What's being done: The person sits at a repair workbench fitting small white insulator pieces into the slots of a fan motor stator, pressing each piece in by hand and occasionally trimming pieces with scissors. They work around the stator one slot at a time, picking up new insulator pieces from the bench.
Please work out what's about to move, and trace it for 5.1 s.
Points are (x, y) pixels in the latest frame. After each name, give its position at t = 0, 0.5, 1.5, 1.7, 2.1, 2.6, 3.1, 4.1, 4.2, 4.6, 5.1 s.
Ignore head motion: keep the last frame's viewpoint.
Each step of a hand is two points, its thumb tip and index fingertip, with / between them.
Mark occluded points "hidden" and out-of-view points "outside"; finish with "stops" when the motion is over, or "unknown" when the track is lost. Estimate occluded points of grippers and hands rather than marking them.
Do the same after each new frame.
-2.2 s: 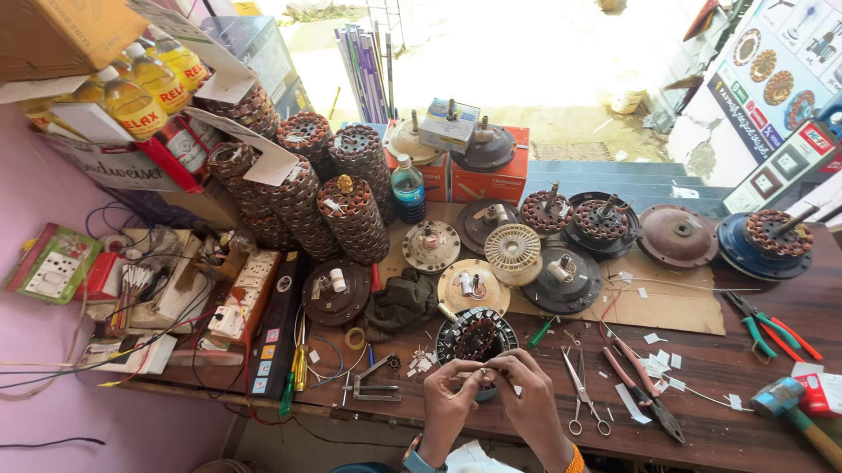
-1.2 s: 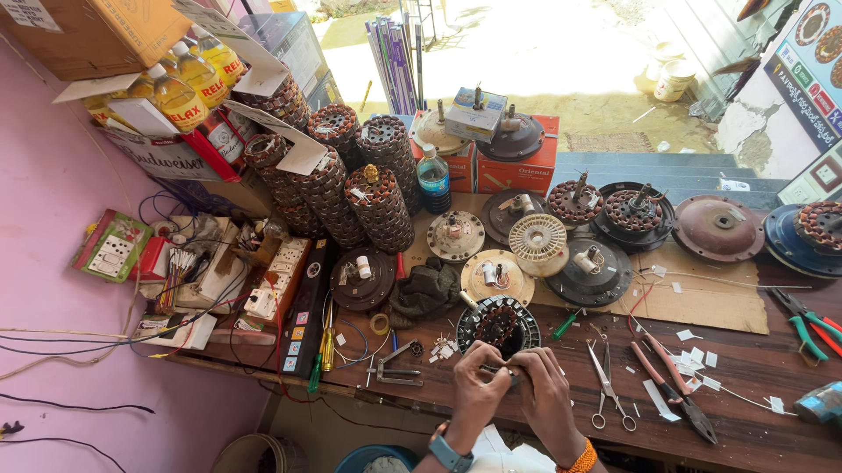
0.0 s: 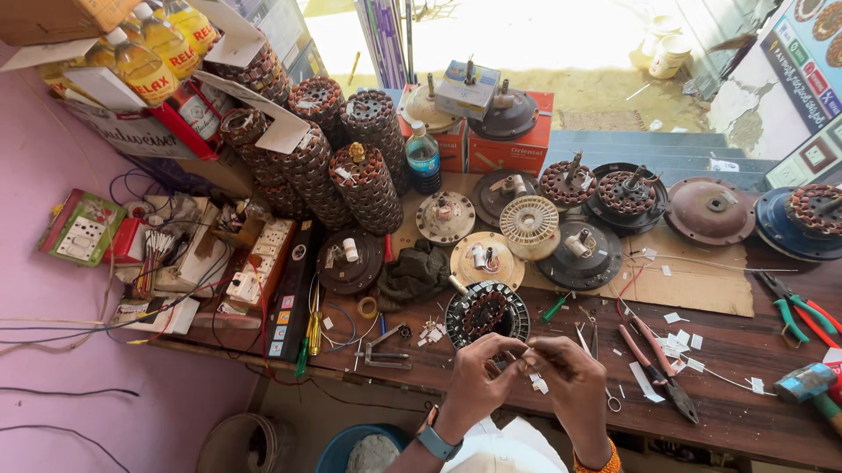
small white insulator piece: (526, 349) (521, 326) (467, 352) (501, 375) (483, 395) (510, 414) (543, 459) outside outside outside outside
left hand: (522, 362)/(523, 345) (520, 332)/(517, 322) (460, 346)/(462, 348) (494, 375)/(491, 376) (479, 399)/(474, 399) (496, 422)/(503, 412) (529, 450)/(531, 453) outside/(508, 469) outside/(511, 469) outside outside
right hand: (531, 357)/(532, 337) (529, 335)/(529, 311) (516, 384)/(514, 370) (508, 382)/(510, 362) (492, 399)/(494, 392) (517, 400)/(513, 388) (544, 467)/(551, 453) outside outside outside outside

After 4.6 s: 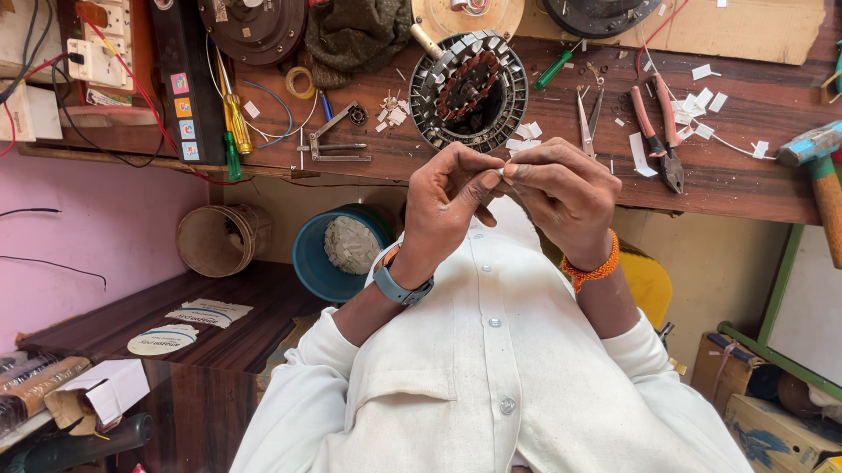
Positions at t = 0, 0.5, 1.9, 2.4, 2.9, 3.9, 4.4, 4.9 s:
small white insulator piece: (503, 172) (504, 167) (514, 131) (503, 134) (508, 134) (517, 146) (515, 164) (516, 173)
left hand: (494, 173)/(497, 165) (494, 168)/(495, 160) (507, 137)/(505, 114) (501, 134)/(498, 122) (499, 136)/(500, 125) (507, 154)/(505, 142) (506, 163)/(511, 159) (520, 173)/(514, 169)
right hand: (500, 175)/(512, 168) (509, 168)/(518, 156) (519, 134)/(521, 129) (510, 139)/(511, 127) (515, 138)/(513, 132) (522, 141)/(514, 145) (535, 156)/(522, 152) (532, 169)/(516, 160)

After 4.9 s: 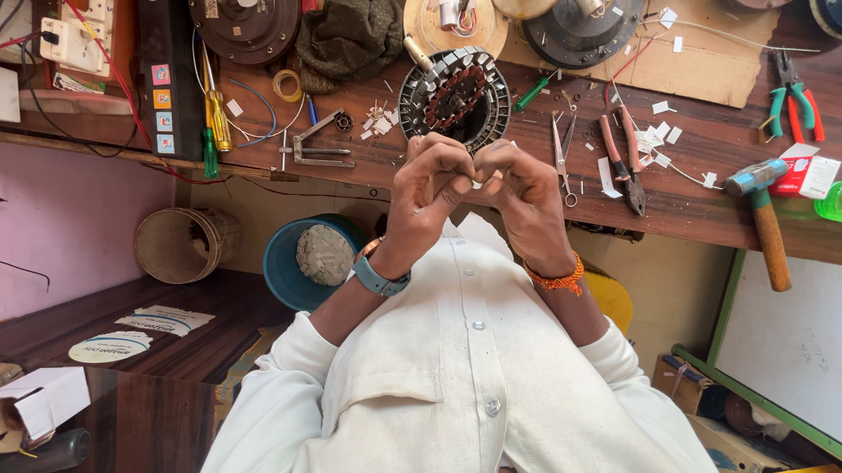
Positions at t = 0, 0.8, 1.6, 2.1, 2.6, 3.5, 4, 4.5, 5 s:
small white insulator piece: (476, 185) (481, 143) (594, 174) hidden hidden (476, 202) (501, 138) (511, 115) (410, 171)
left hand: (480, 185)/(475, 181) (476, 147)/(473, 137) (595, 166)/(594, 142) (486, 281)/(491, 289) (537, 249)/(539, 256) (467, 138)/(439, 124) (543, 124)/(530, 101) (511, 150)/(515, 107) (414, 186)/(382, 163)
right hand: (490, 181)/(477, 174) (503, 149)/(486, 141) (560, 133)/(555, 106) (585, 89)/(540, 97) (608, 74)/(550, 78) (692, 69)/(628, 71) (514, 119)/(514, 92) (503, 122)/(502, 109) unknown

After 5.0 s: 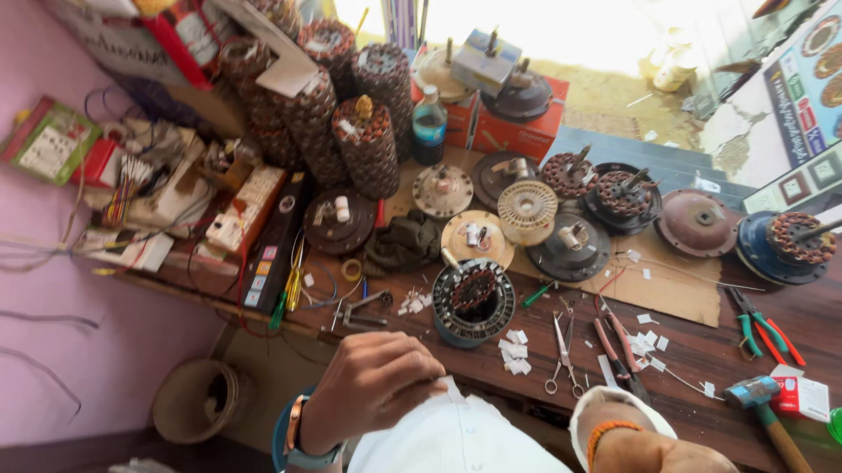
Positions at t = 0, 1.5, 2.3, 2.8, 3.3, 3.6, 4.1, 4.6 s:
small white insulator piece: (445, 382) (456, 316) (461, 348) (404, 365) (431, 351) (439, 342) (448, 336) (438, 332)
steel scissors: (564, 356) (564, 356) (564, 356) (564, 356) (551, 347) (532, 371) (449, 328) (434, 334)
left hand: (446, 391)/(431, 376) (456, 316)/(451, 308) (465, 353)/(465, 340) (401, 360)/(406, 354) (423, 352)/(429, 331) (428, 336)/(434, 332) (439, 325)/(443, 323) (430, 322)/(434, 321)

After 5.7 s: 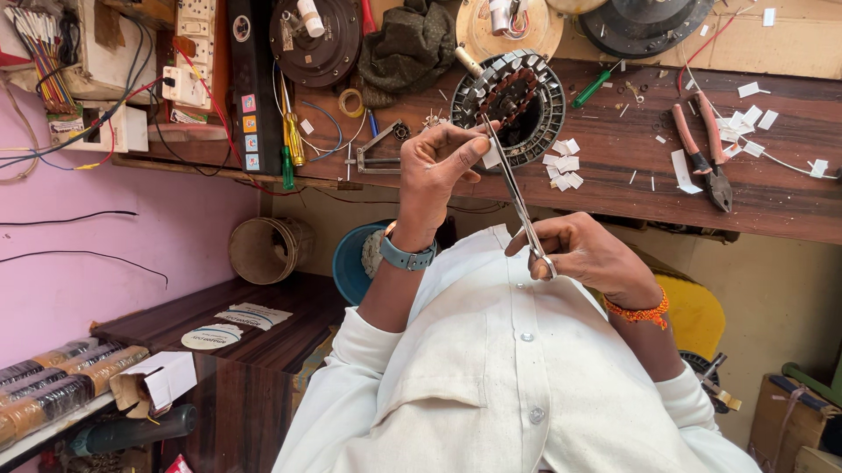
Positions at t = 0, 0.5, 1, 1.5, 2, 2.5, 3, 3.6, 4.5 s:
small white insulator piece: (491, 155) (497, 155) (496, 158) (498, 157) (496, 158) (499, 157) (509, 172) (520, 189) (471, 165)
steel scissors: (513, 192) (526, 193) (516, 196) (518, 195) (518, 196) (520, 195) (630, 131) (605, 144) (491, 195)
left hand: (480, 141)/(482, 140) (484, 142)/(487, 142) (486, 146)/(487, 145) (487, 144)/(488, 145) (487, 144)/(485, 144) (489, 142)/(489, 142) (488, 138)/(499, 126) (516, 195)/(513, 188) (465, 165)/(463, 154)
right hand: (530, 271)/(514, 259) (531, 281)/(507, 249) (524, 282)/(500, 254) (526, 280)/(504, 257) (528, 286)/(517, 268) (532, 280)/(524, 269) (586, 209)/(555, 178) (530, 197)/(532, 179) (502, 277)/(471, 238)

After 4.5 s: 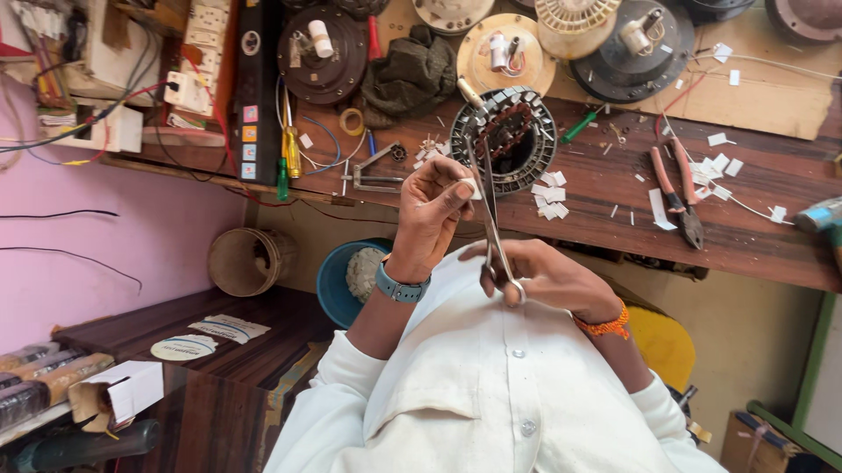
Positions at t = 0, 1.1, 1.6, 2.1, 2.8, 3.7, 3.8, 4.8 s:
small white insulator piece: (470, 188) (448, 187) (441, 196) (438, 196) (466, 183) (505, 198) (503, 196) (506, 168)
steel scissors: (489, 217) (470, 225) (467, 232) (470, 230) (608, 194) (629, 184) stops
left hand: (464, 187)/(463, 178) (435, 184)/(447, 170) (427, 190)/(439, 181) (420, 184)/(434, 179) (459, 184)/(447, 154) (502, 201)/(500, 190) (502, 200)/(500, 190) (505, 176)/(502, 166)
right hand: (494, 296)/(464, 258) (483, 306)/(463, 282) (489, 315)/(480, 294) (500, 302)/(491, 288) (583, 211)/(599, 207) (509, 203)/(510, 201) (507, 203)/(509, 200) (512, 177)/(519, 165)

